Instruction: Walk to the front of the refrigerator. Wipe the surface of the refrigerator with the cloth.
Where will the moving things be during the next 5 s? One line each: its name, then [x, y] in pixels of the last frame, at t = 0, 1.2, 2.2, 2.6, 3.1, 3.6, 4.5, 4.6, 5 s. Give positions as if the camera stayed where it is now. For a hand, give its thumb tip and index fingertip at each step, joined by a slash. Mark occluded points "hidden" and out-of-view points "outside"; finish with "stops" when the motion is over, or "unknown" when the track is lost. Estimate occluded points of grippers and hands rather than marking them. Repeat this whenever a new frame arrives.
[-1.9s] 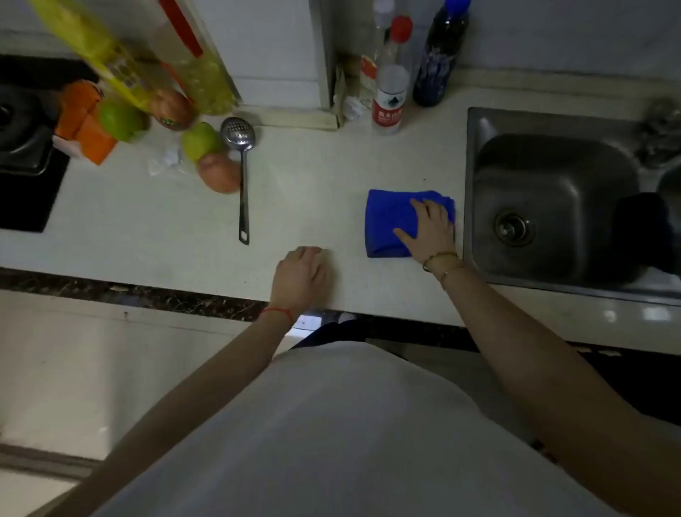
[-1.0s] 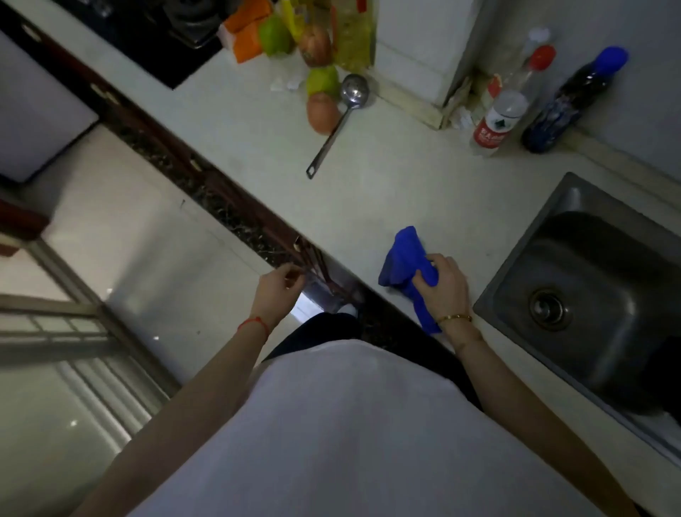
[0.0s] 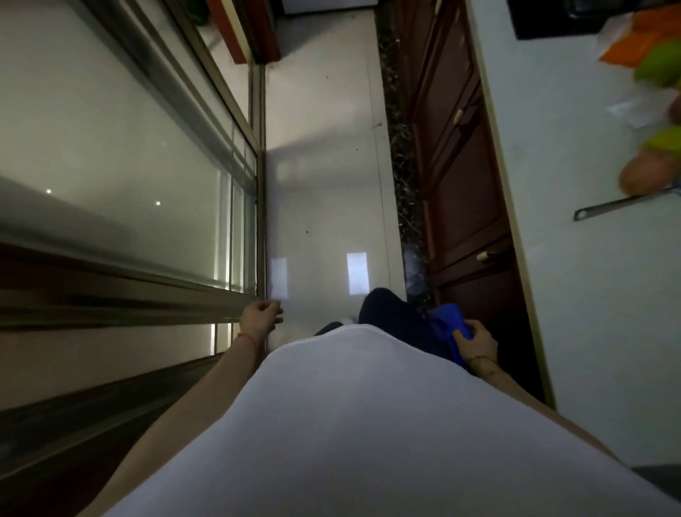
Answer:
blue cloth: [449, 327] [389, 5] outside outside outside outside outside outside outside
left hand: [277, 307]/[279, 312] [254, 6]/[258, 13] outside outside outside outside outside outside outside
right hand: [456, 334]/[464, 327] outside/[404, 1] outside outside outside outside outside outside outside

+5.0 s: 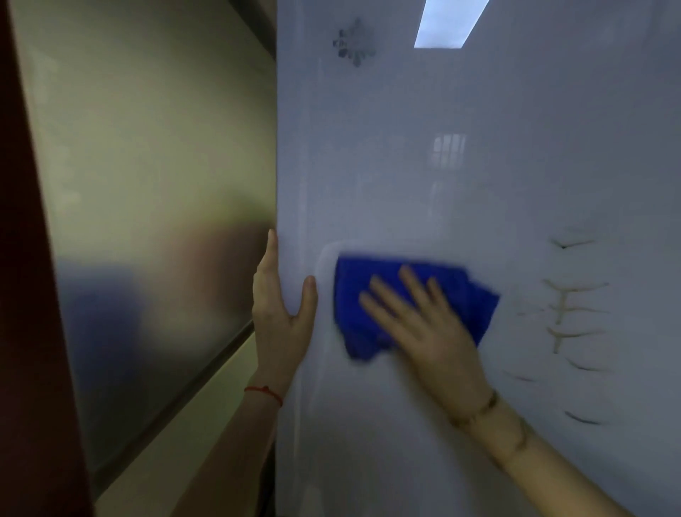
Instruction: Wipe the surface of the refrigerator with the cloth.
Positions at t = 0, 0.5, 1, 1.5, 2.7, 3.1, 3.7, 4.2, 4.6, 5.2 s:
blue cloth: [409, 303] [393, 267] [398, 256] [413, 295] [496, 193] [503, 235] [522, 144] [530, 156] [505, 276] [557, 215]
left hand: [310, 275]/[269, 235] [312, 276]/[269, 237] [312, 277]/[268, 235] [312, 281]/[267, 239] [317, 269]/[277, 228] stops
right hand: [393, 319]/[375, 284] [382, 280]/[361, 246] [384, 270]/[362, 238] [402, 310]/[377, 276] [475, 207]/[480, 166] [488, 254]/[477, 214] [499, 162]/[503, 119] [508, 176]/[509, 134] [495, 291]/[479, 254] [540, 230]/[541, 192]

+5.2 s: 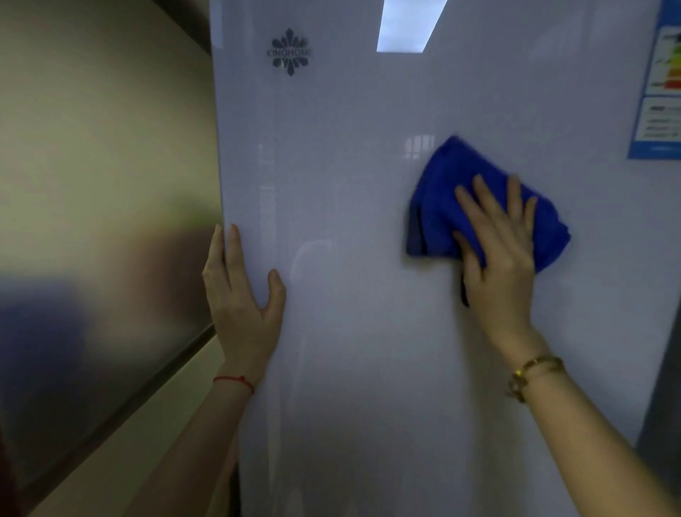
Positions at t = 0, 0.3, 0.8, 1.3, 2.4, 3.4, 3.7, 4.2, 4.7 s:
blue cloth: [481, 210] [398, 333] [371, 310] [384, 282] [517, 373] [528, 375] [524, 367] [507, 424] [450, 344]
left hand: [266, 267]/[226, 231] [269, 267]/[227, 231] [269, 270]/[226, 231] [273, 275]/[231, 234] [361, 294]/[344, 256] [362, 295]/[342, 257] [362, 297]/[343, 260] [363, 297]/[343, 260] [317, 323]/[297, 286]
right hand: [467, 225]/[466, 190] [398, 345]/[374, 320] [370, 323]/[343, 296] [380, 295]/[357, 266] [513, 384]/[495, 355] [528, 379]/[505, 355] [511, 384]/[500, 356] [501, 437]/[483, 412] [437, 362]/[422, 334]

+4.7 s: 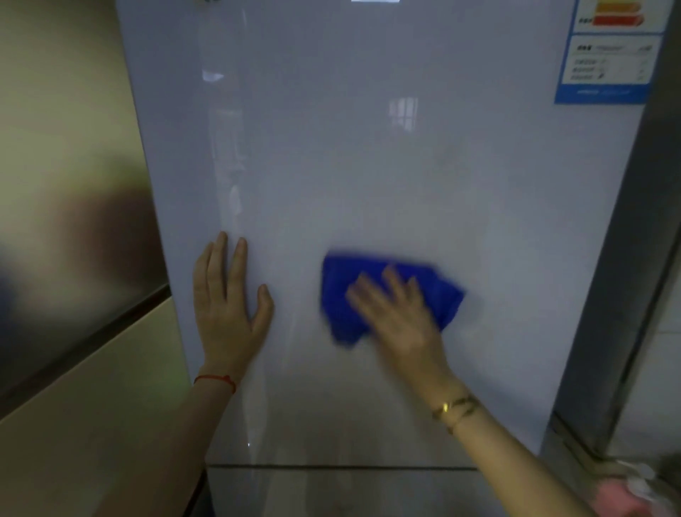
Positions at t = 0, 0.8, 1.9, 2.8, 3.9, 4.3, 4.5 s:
blue cloth: [387, 295] [418, 158] outside [336, 515] outside outside outside
left hand: [258, 279]/[233, 242] [241, 283]/[217, 246] outside/[230, 516] outside stops
right hand: [376, 313]/[359, 286] [402, 170]/[408, 131] outside outside/[321, 503] outside outside outside

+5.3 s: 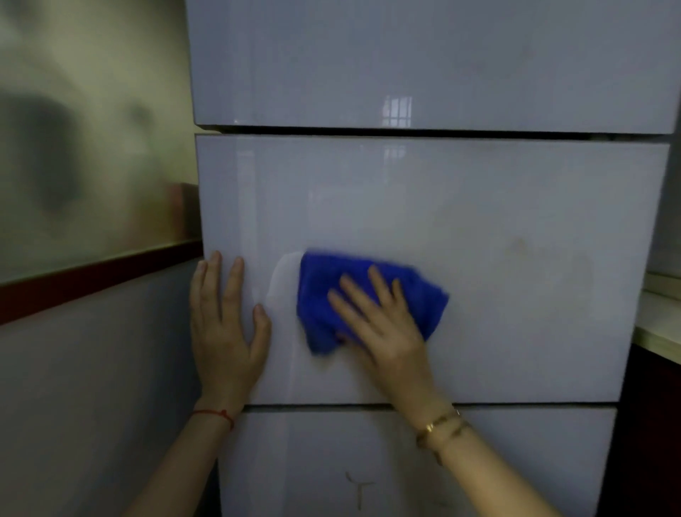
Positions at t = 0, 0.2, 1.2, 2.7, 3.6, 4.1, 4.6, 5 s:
blue cloth: [367, 300] [455, 263] [491, 211] [396, 370] [369, 500] [396, 465] [425, 424] outside
left hand: [253, 301]/[229, 260] [253, 300]/[231, 261] [252, 300]/[230, 261] [266, 396]/[247, 356] [265, 510]/[239, 479] [270, 514]/[235, 486] [288, 492]/[257, 463] [286, 488]/[255, 460]
right hand: [350, 319]/[342, 287] [439, 278]/[435, 246] [472, 224]/[481, 191] [399, 384]/[379, 358] outside/[341, 497] [378, 477]/[374, 457] [409, 437]/[409, 414] outside/[387, 497]

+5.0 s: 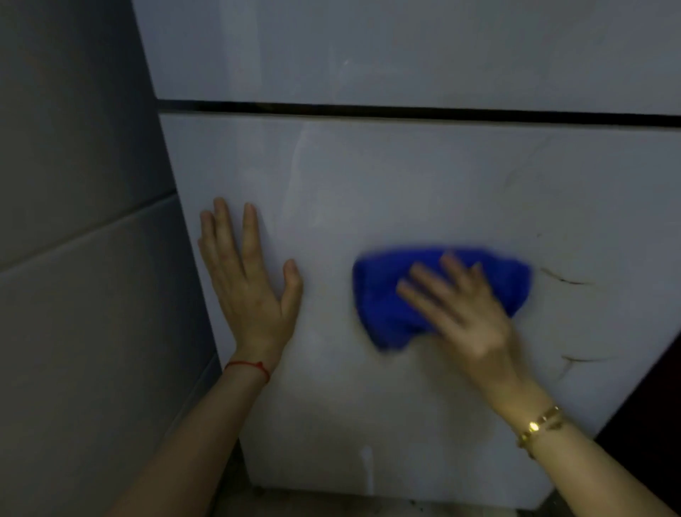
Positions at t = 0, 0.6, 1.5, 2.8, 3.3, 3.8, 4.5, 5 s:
blue cloth: [436, 292] [523, 219] [615, 326] [453, 331] [426, 361] [417, 370] [583, 168] [581, 284]
left hand: [283, 250]/[238, 206] [284, 254]/[240, 211] [285, 256]/[241, 210] [284, 258]/[244, 210] [283, 263]/[244, 208] [280, 278]/[246, 224] [330, 251]/[303, 195] [333, 254]/[306, 197]
right hand: [435, 298]/[417, 266] [502, 245]/[511, 208] [579, 335]/[628, 306] [452, 340]/[433, 308] [437, 366]/[406, 347] [424, 379]/[394, 365] [549, 200]/[573, 147] [555, 302]/[584, 261]

